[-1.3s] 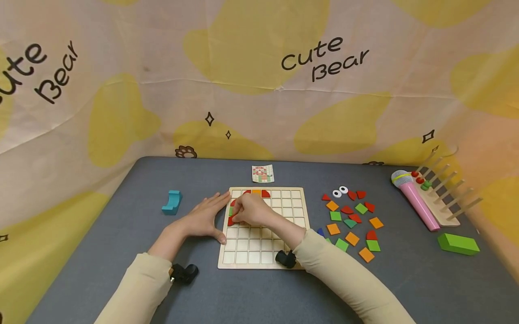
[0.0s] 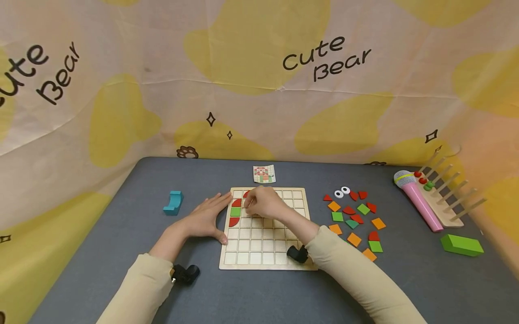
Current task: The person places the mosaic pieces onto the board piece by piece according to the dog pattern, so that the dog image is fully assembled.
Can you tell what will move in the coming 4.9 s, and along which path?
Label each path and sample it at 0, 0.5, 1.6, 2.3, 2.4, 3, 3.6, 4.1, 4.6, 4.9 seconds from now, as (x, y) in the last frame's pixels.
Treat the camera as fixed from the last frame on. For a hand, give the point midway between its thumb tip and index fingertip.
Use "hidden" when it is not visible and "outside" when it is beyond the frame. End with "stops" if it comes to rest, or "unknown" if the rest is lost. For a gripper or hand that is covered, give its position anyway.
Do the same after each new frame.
round white eye tile: (339, 193) (339, 193) (339, 193) (337, 192) (330, 190) (290, 188) (257, 194) (247, 202) stops
right hand: (244, 211) (290, 188) (335, 195) (332, 194) (325, 191) (284, 190) (252, 194) (242, 199) stops

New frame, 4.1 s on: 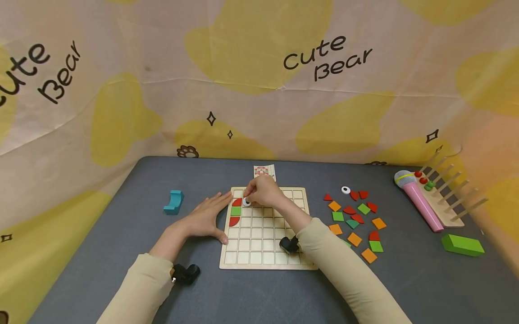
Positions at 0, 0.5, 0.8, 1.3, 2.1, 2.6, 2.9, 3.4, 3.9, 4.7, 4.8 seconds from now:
round white eye tile: (345, 190) (345, 190) (345, 190) (345, 190) (345, 190) (345, 190) (345, 190) (345, 189) (345, 189) (310, 189) (304, 189)
right hand: (243, 199) (244, 200) (243, 201) (252, 192) (328, 177) (342, 184) (342, 188) (341, 190) (341, 188) (307, 186) (301, 187)

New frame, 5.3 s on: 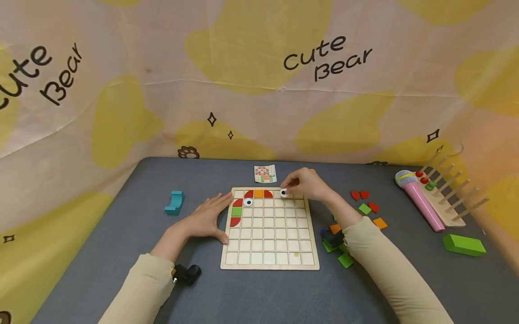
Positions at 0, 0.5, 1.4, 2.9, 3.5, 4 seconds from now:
round white eye tile: (284, 193) (271, 198) (268, 202) stops
right hand: (281, 191) (267, 197) (264, 202) (315, 189) (325, 196) (326, 197)

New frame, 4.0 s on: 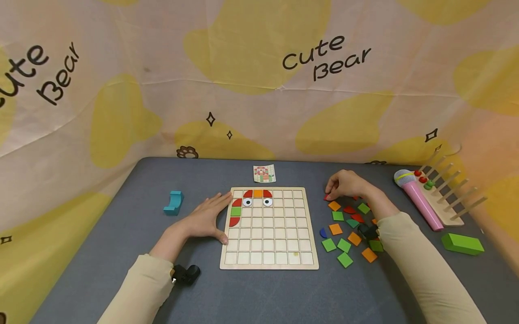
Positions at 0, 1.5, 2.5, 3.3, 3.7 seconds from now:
red triangle tile: (328, 197) (283, 195) (257, 202) stops
right hand: (325, 197) (278, 194) (254, 199) stops

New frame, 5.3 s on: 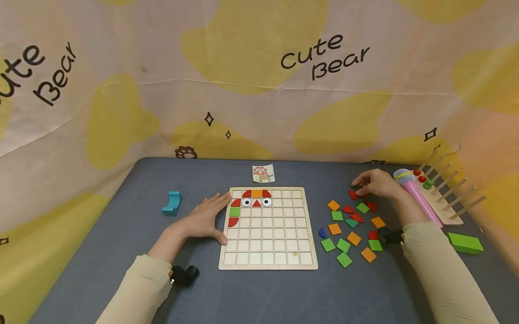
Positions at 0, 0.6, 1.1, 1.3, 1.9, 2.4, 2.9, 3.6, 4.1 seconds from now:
red quarter-circle tile: (362, 193) (363, 193) (363, 190) (357, 180) (329, 183) (300, 193) (278, 195) (267, 209) (267, 212)
right hand: (351, 190) (359, 194) (358, 188) (352, 180) (323, 185) (293, 197) (270, 201) (261, 207) (261, 210)

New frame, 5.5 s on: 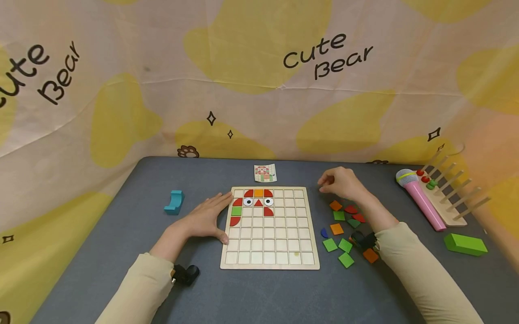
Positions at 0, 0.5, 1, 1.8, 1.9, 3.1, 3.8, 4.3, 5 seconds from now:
red quarter-circle tile: (355, 195) (355, 195) (355, 193) (354, 193) (352, 192) (304, 203) (274, 218) (269, 221) (268, 221)
right hand: (318, 188) (350, 189) (353, 195) (351, 194) (351, 193) (301, 202) (273, 216) (266, 220) (264, 220)

